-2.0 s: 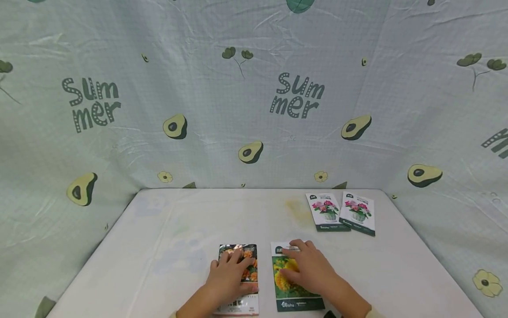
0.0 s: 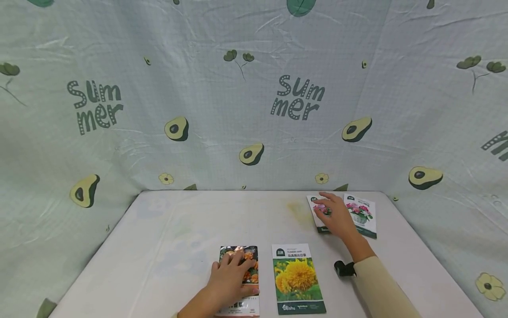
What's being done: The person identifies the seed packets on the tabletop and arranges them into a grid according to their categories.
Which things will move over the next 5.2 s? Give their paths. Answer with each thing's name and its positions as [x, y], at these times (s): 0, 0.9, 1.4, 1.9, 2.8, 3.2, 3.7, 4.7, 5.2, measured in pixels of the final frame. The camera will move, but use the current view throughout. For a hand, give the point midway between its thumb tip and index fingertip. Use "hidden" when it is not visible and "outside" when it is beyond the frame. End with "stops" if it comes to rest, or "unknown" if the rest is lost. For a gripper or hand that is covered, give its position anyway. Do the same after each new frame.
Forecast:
white pink-flower seed packet: [328, 214] [328, 214] [328, 214] [328, 213] [326, 213] [325, 213] [323, 214] [317, 215] [314, 215]
right hand: [311, 206] [313, 202] [313, 206] [312, 206] [311, 208] [309, 208] [308, 210] [302, 208] [298, 208]

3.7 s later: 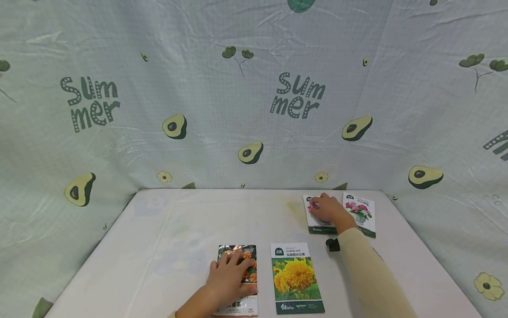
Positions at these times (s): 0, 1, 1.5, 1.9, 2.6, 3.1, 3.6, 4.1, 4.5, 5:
white pink-flower seed packet: [322, 214] [317, 214] [313, 215] [308, 215] [302, 214] [297, 214] [293, 214] [288, 215] [284, 215] [279, 215]
right hand: [307, 209] [301, 207] [298, 207] [294, 207] [288, 207] [282, 207] [278, 207] [273, 208] [269, 209] [265, 209]

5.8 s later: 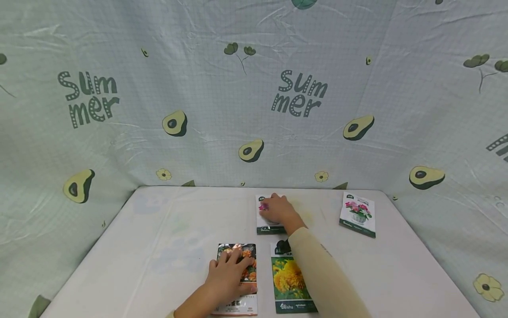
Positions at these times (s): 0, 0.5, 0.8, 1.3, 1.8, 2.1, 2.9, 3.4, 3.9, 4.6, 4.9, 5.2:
white pink-flower seed packet: [272, 215] [269, 215] [265, 215] [260, 215] [256, 216] [255, 215] [248, 215] [244, 216] [241, 216] stops
right hand: [258, 208] [254, 209] [251, 209] [247, 211] [243, 211] [242, 211] [235, 210] [232, 210] [229, 210] [226, 210] unknown

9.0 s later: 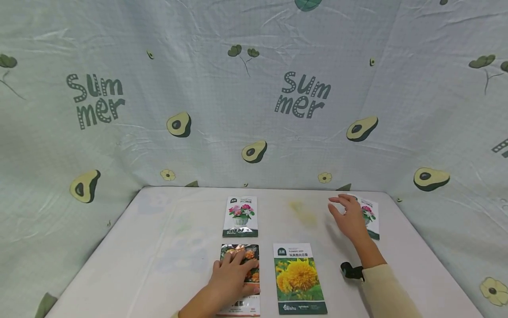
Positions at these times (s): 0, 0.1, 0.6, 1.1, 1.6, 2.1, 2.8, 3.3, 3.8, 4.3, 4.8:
white pink-flower seed packet: [362, 216] [362, 216] [362, 216] [362, 216] [362, 217] [362, 216] [362, 217] [359, 216] [357, 217] [355, 217] [351, 217]
right hand: [327, 202] [332, 202] [347, 202] [352, 202] [351, 206] [350, 206] [349, 206] [346, 208] [343, 209] [341, 210] [336, 211]

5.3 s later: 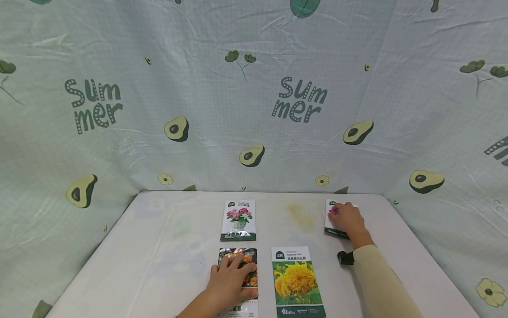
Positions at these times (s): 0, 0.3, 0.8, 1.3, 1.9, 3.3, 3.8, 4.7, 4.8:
white pink-flower seed packet: [343, 220] [339, 220] [332, 220] [327, 220] [320, 219] [307, 219] [301, 219] [292, 219] [291, 219]
right hand: [329, 214] [324, 214] [317, 215] [312, 214] [305, 213] [293, 213] [287, 213] [278, 214] [277, 214]

